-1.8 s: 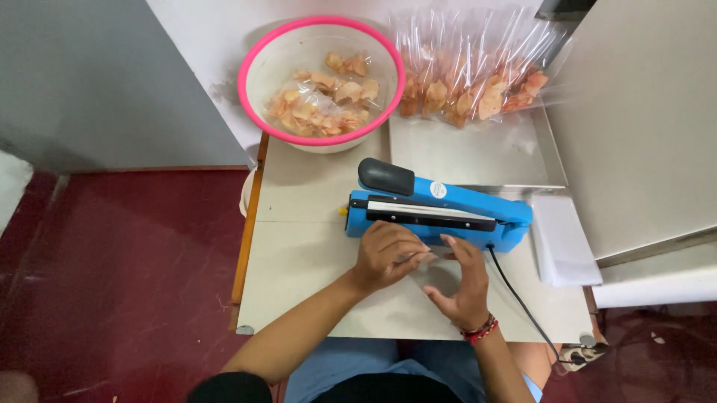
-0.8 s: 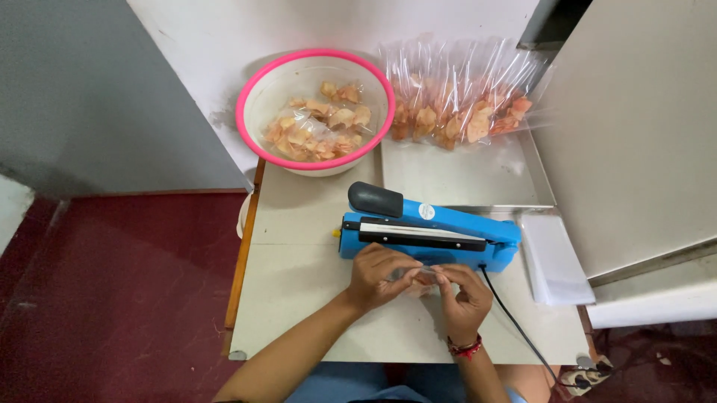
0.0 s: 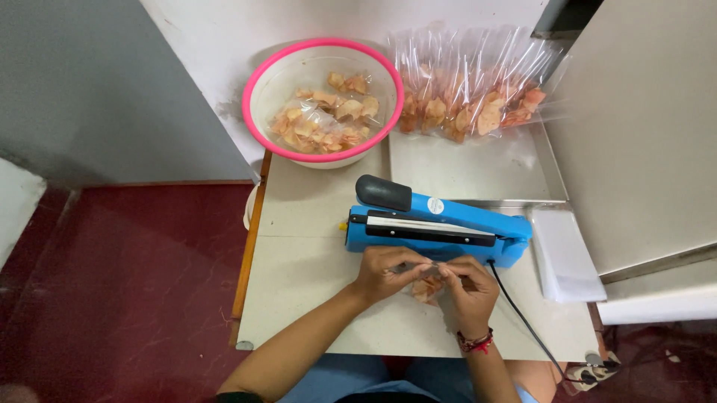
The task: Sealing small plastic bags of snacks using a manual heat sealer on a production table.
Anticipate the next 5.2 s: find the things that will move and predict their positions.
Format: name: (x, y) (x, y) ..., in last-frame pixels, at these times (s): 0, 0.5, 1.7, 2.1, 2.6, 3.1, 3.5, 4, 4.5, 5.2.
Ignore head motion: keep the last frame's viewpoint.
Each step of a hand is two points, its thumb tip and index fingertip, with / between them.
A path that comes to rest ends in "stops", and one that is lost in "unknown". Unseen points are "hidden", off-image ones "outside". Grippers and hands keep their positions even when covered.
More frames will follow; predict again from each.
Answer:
small clear bag of chips: (426, 285) (424, 282) (436, 267) stops
left hand: (429, 269)/(429, 262) (424, 265)/(425, 259) (432, 282)/(427, 261) (429, 275)/(425, 253) (425, 265)/(419, 257) (411, 273)/(403, 267) (394, 259)/(380, 238) (389, 233)/(383, 200) (378, 233)/(381, 209) (367, 227)/(371, 212)
right hand: (442, 271)/(439, 268) (443, 267)/(436, 265) (435, 274)/(433, 246) (429, 272)/(425, 262) (430, 268)/(427, 263) (432, 265)/(438, 276) (434, 268)/(436, 270) (436, 266)/(433, 265) stops

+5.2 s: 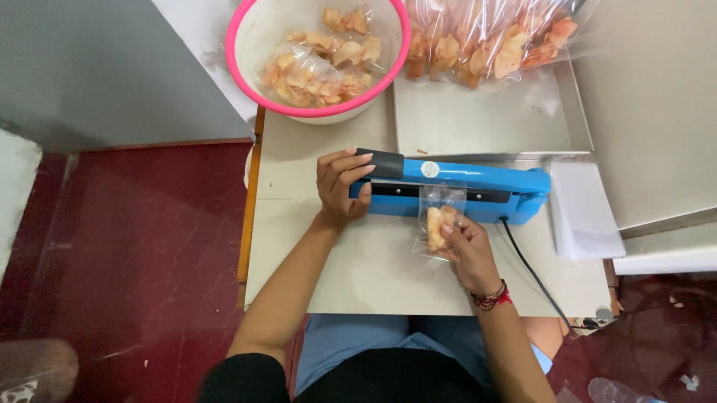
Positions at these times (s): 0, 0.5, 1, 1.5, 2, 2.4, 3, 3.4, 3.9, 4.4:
small clear bag of chips: (440, 224) (440, 225) (440, 224) (440, 224) (442, 224) (440, 225) (436, 226) (436, 225) (424, 237) (435, 244)
left hand: (369, 186)/(373, 169) (370, 184)/(371, 172) (370, 183)/(371, 173) (370, 182)/(371, 173) (373, 184)/(372, 171) (384, 188)/(377, 163) (384, 183)/(377, 164) (392, 212)/(378, 204) (423, 237)/(425, 223) (429, 244)/(428, 236)
right hand: (443, 222)/(439, 220) (442, 226)/(439, 223) (442, 225)/(438, 220) (442, 226)/(438, 220) (442, 225)/(438, 220) (442, 226)/(440, 225) (440, 228)/(441, 230) (432, 228)/(444, 234) (415, 246)/(420, 229) (435, 246)/(438, 223)

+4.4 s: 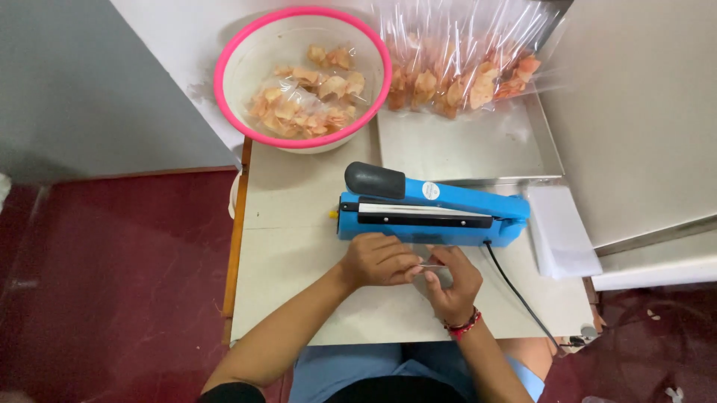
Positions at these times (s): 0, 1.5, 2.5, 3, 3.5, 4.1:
right hand: (425, 271)/(428, 248) (432, 268)/(429, 263) (437, 267)/(429, 262) (443, 262)/(431, 261) (433, 272)/(428, 260) (438, 270)/(436, 265)

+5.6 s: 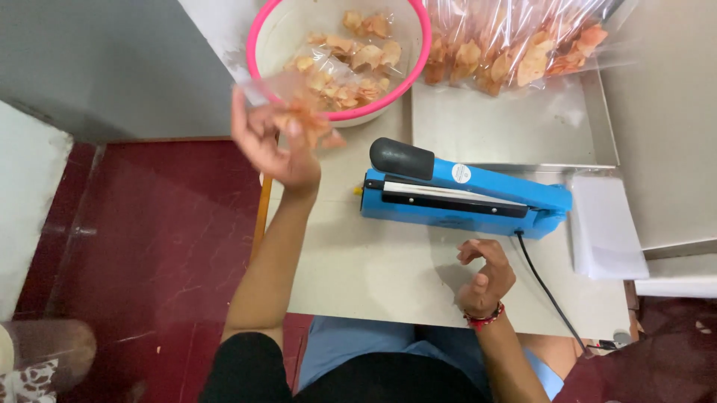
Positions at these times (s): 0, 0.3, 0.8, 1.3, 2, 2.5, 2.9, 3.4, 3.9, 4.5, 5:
small clear bag of chips: (295, 114) (359, 46) (340, 25) (350, 28) (334, 23) stops
small clear bag of chips: (534, 59) (534, 59) (534, 59) (534, 59) (534, 59) (534, 59) (532, 49) (546, 195) (455, 255) (446, 246) (445, 239)
left hand: (309, 128)/(260, 98) (353, 48)/(346, 39) (336, 22)/(341, 1) (345, 27)/outside (338, 157)/(345, 148) (355, 194)/(365, 163) (356, 197)/(363, 166) (435, 269)/(438, 242) (448, 243)/(464, 238) (435, 214)/(443, 242) (440, 211)/(448, 223)
right hand: (484, 278)/(473, 244) (483, 275)/(469, 244) (475, 276)/(463, 251) (467, 277)/(460, 255) (544, 213)/(523, 204) (527, 65)/(519, 52) (543, 57)/(530, 45) (572, 185)/(582, 179) (471, 248)/(466, 243) (462, 250)/(465, 220) (460, 242)/(468, 211)

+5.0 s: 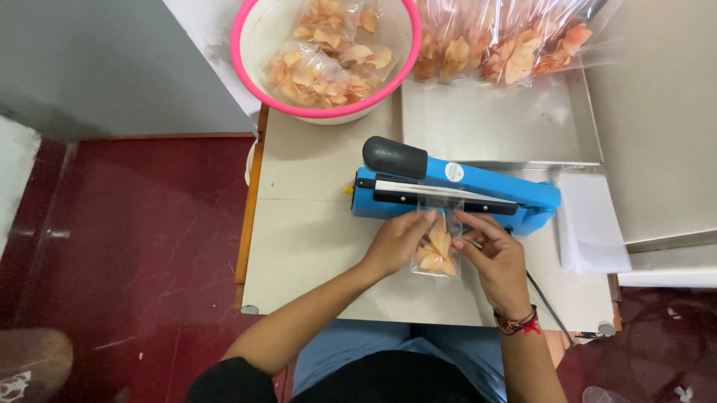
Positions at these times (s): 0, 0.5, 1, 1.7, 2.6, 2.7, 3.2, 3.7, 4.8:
left hand: (433, 213)/(440, 224) (445, 234)/(443, 236) (446, 229)/(437, 236) (445, 229)/(436, 236) (445, 226)/(438, 228) (445, 226)/(436, 228) (445, 223)/(436, 227) (447, 221)/(439, 225) (402, 207)/(469, 234)
right hand: (453, 243)/(460, 212) (456, 237)/(463, 207) (510, 211)/(509, 203) (441, 159)/(444, 152) (433, 160)/(436, 155) (432, 160)/(436, 155) (431, 160)/(434, 156) (429, 163)/(435, 158) (429, 165)/(439, 173)

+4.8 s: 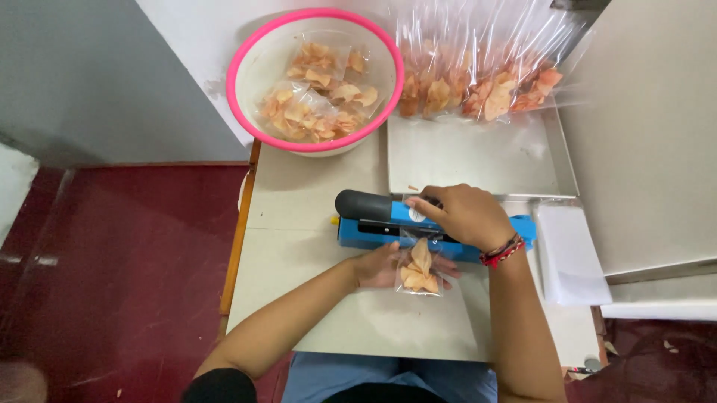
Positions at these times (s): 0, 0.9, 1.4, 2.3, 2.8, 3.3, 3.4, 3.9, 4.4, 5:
left hand: (386, 237)/(453, 264) (390, 242)/(451, 263) (396, 241)/(451, 262) (406, 241)/(450, 261) (412, 262)/(448, 270) (414, 271)/(448, 271) (414, 272)/(447, 270) (419, 271)/(447, 270) (420, 267)/(445, 266) (420, 260)/(445, 268)
right hand: (409, 198)/(422, 205) (411, 199)/(432, 200) stops

